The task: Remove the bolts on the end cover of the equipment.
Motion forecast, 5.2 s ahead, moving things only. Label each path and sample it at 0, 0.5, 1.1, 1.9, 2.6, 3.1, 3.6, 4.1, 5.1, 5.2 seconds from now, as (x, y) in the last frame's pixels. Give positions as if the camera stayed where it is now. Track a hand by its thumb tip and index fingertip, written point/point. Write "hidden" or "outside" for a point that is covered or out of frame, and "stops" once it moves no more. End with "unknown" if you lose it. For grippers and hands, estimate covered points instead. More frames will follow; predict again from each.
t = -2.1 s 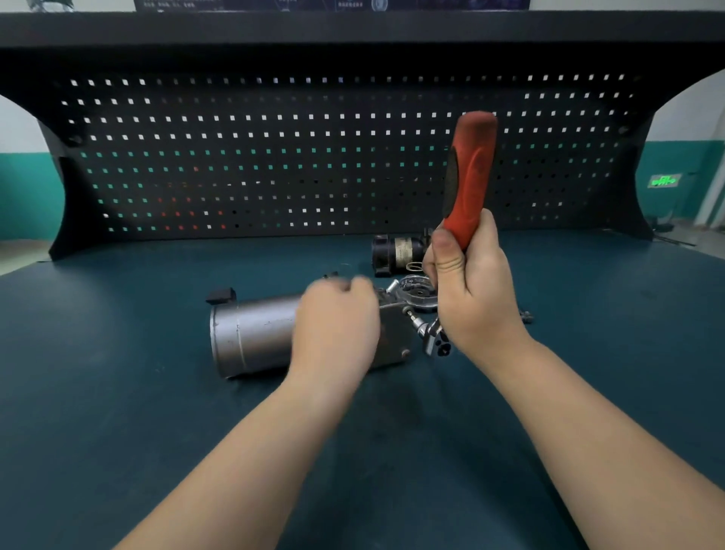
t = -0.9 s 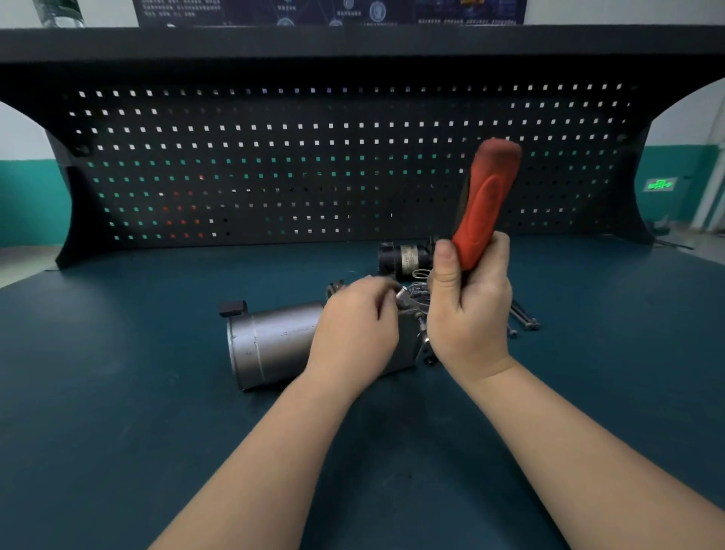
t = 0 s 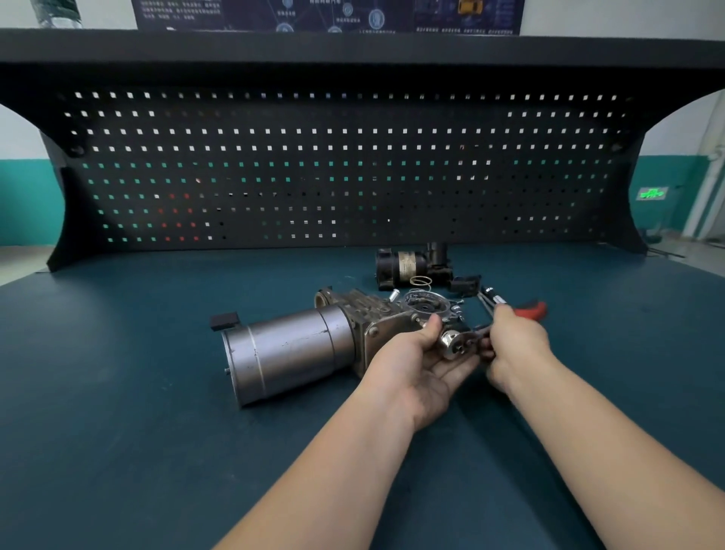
ratchet wrench with red and black handle: (498, 324) (492, 253) (486, 258) (493, 304) (494, 294) (504, 294) (490, 255) (453, 250) (472, 250) (468, 253)
right hand: (502, 296)/(490, 314) (470, 235)/(472, 256) (465, 238)/(469, 272) (490, 277)/(484, 293) (489, 271)/(483, 288) (495, 281)/(499, 283) (469, 248)/(470, 260) (434, 262)/(439, 258) (451, 254)/(450, 245) (447, 262)/(448, 251)

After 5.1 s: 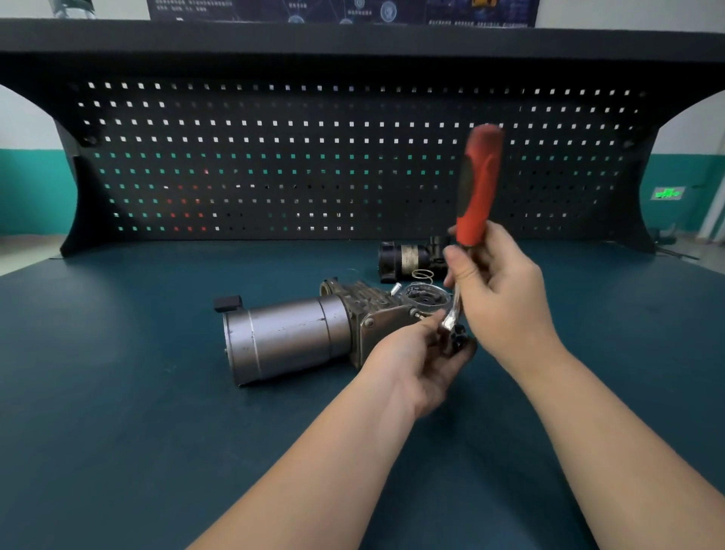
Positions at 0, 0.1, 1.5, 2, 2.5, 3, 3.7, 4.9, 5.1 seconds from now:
ratchet wrench with red and black handle: (468, 240) (464, 243) (497, 253) (487, 249) (501, 263) (495, 294) (489, 243) (420, 266) (505, 267)
left hand: (454, 311)/(465, 322) (450, 314)/(464, 322) (447, 315)/(458, 324) (449, 310)/(457, 325) (447, 317)/(460, 327) (450, 311)/(461, 325) (452, 306)/(459, 320) (443, 327)/(456, 322) (443, 320)/(453, 326)
right hand: (448, 245)/(447, 235) (443, 252)/(445, 241) (476, 247)/(480, 261) (463, 247)/(471, 256) (481, 251)/(483, 264) (485, 276)/(485, 284) (466, 239)/(474, 250) (404, 281)/(410, 284) (496, 249)/(491, 272)

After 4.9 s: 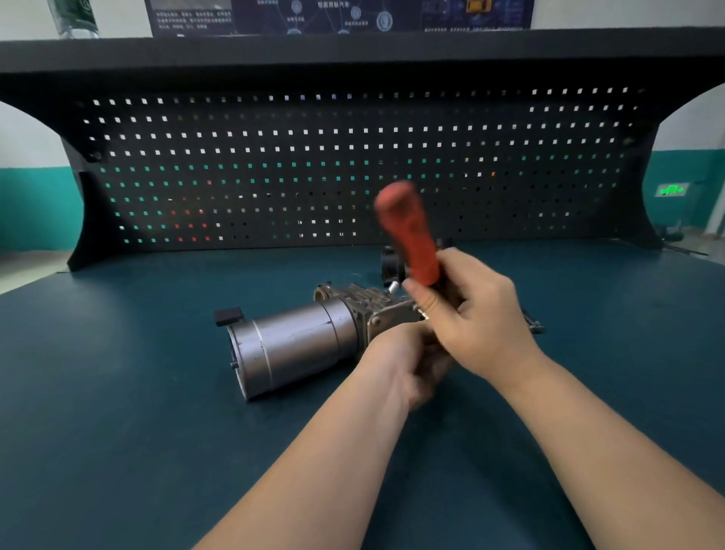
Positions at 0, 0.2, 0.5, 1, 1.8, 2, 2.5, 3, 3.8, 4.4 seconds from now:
ratchet wrench with red and black handle: (423, 266) (508, 266) (497, 246) (496, 317) (473, 246) (490, 247) (464, 249) (456, 251) (507, 258) (479, 246)
left hand: (448, 328)/(461, 323) (447, 321)/(458, 326) (456, 310)/(465, 326) (453, 324)/(461, 330) (455, 313)/(465, 322) (449, 318)/(460, 322) (453, 318)/(465, 323) (454, 318)/(465, 321) (450, 318)/(461, 322) (448, 315)/(458, 319)
right hand: (406, 282)/(413, 285) (499, 249)/(494, 271) (474, 236)/(478, 259) (489, 296)/(496, 302) (447, 245)/(455, 257) (466, 242)/(472, 259) (437, 253)/(445, 262) (433, 252)/(448, 264) (491, 243)/(491, 262) (454, 241)/(460, 256)

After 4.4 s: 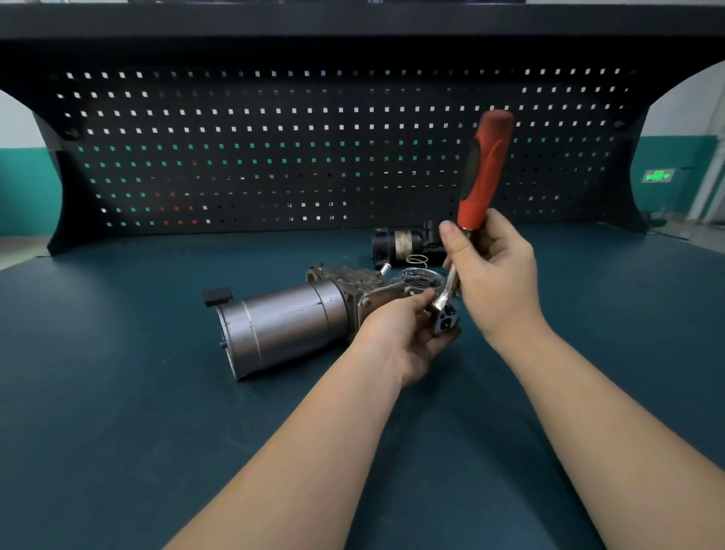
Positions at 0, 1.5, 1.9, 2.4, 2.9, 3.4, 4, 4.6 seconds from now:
ratchet wrench with red and black handle: (469, 225) (497, 254) (444, 230) (481, 223) (497, 230) (482, 225) (498, 244) (568, 248)
left hand: (438, 295)/(448, 299) (441, 297)/(450, 299) (442, 301)/(452, 302) (447, 290)/(453, 300) (446, 292)/(454, 299) (448, 302)/(456, 303) (419, 283)/(430, 287) (447, 243)/(446, 270)
right hand: (445, 220)/(451, 234) (488, 241)/(489, 253) (421, 235)/(431, 247) (460, 214)/(462, 237) (476, 219)/(483, 219) (463, 219)/(468, 218) (485, 237)/(488, 241) (555, 238)/(561, 237)

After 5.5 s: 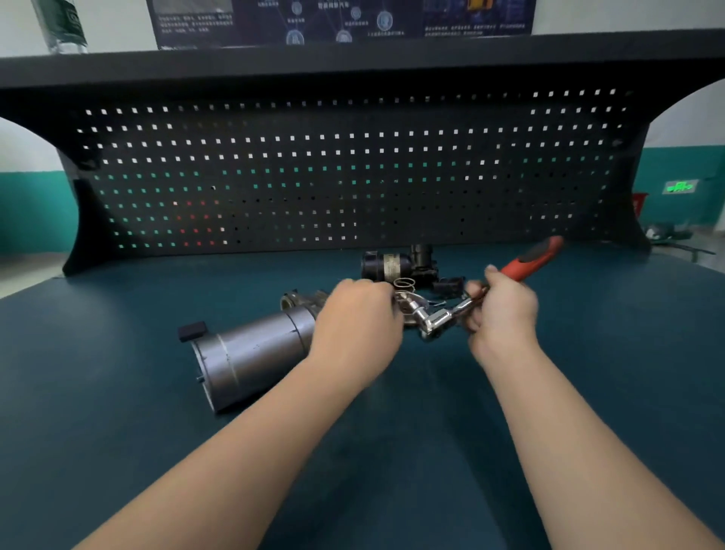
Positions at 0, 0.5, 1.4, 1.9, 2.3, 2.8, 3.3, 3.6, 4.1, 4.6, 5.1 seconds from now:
ratchet wrench with red and black handle: (496, 282) (427, 285) (389, 253) (391, 250) (392, 247) (394, 243) (412, 257) (432, 276) (430, 300) (350, 261) (429, 289)
silver cylindrical motor with metal housing: (294, 341) (250, 347) (275, 343) (277, 343) (279, 344) (282, 345) stops
left hand: (390, 298)/(387, 304) (332, 336)/(348, 297) (364, 344)/(371, 351) unknown
right hand: (487, 271)/(488, 273) (409, 274)/(411, 280) (377, 243)/(387, 250) unknown

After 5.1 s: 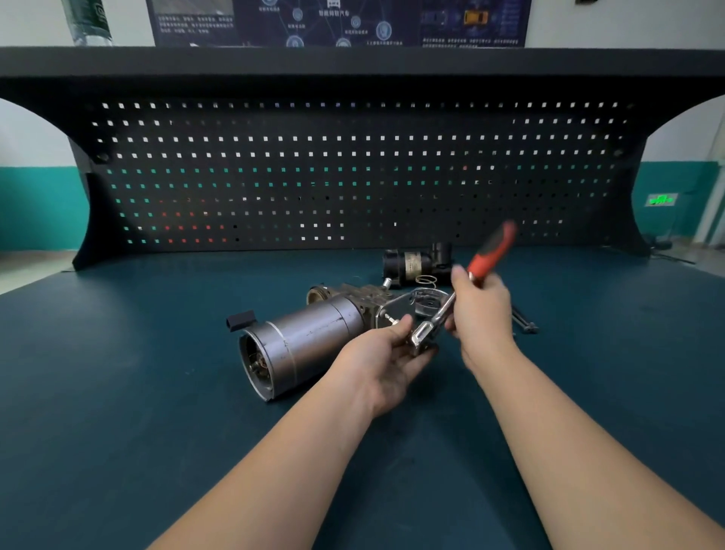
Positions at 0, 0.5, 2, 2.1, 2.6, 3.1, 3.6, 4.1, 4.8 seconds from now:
ratchet wrench with red and black handle: (468, 281) (460, 311) (427, 245) (411, 250) (419, 250) (468, 263) (458, 309) (455, 246) (465, 255)
left hand: (419, 320)/(428, 329) (419, 326)/(424, 329) (423, 317)/(432, 323) (419, 321)/(432, 324) (421, 316)/(431, 320) (421, 319)/(428, 324) (419, 327)/(423, 328) (431, 324)/(444, 327) (423, 321)/(432, 328)
right hand: (453, 266)/(452, 276) (454, 294)/(453, 301) (403, 248)/(404, 248) (389, 256)/(390, 259) (400, 251)/(404, 255) (454, 248)/(450, 260) (453, 293)/(450, 299) (436, 242)/(437, 257) (449, 245)/(446, 261)

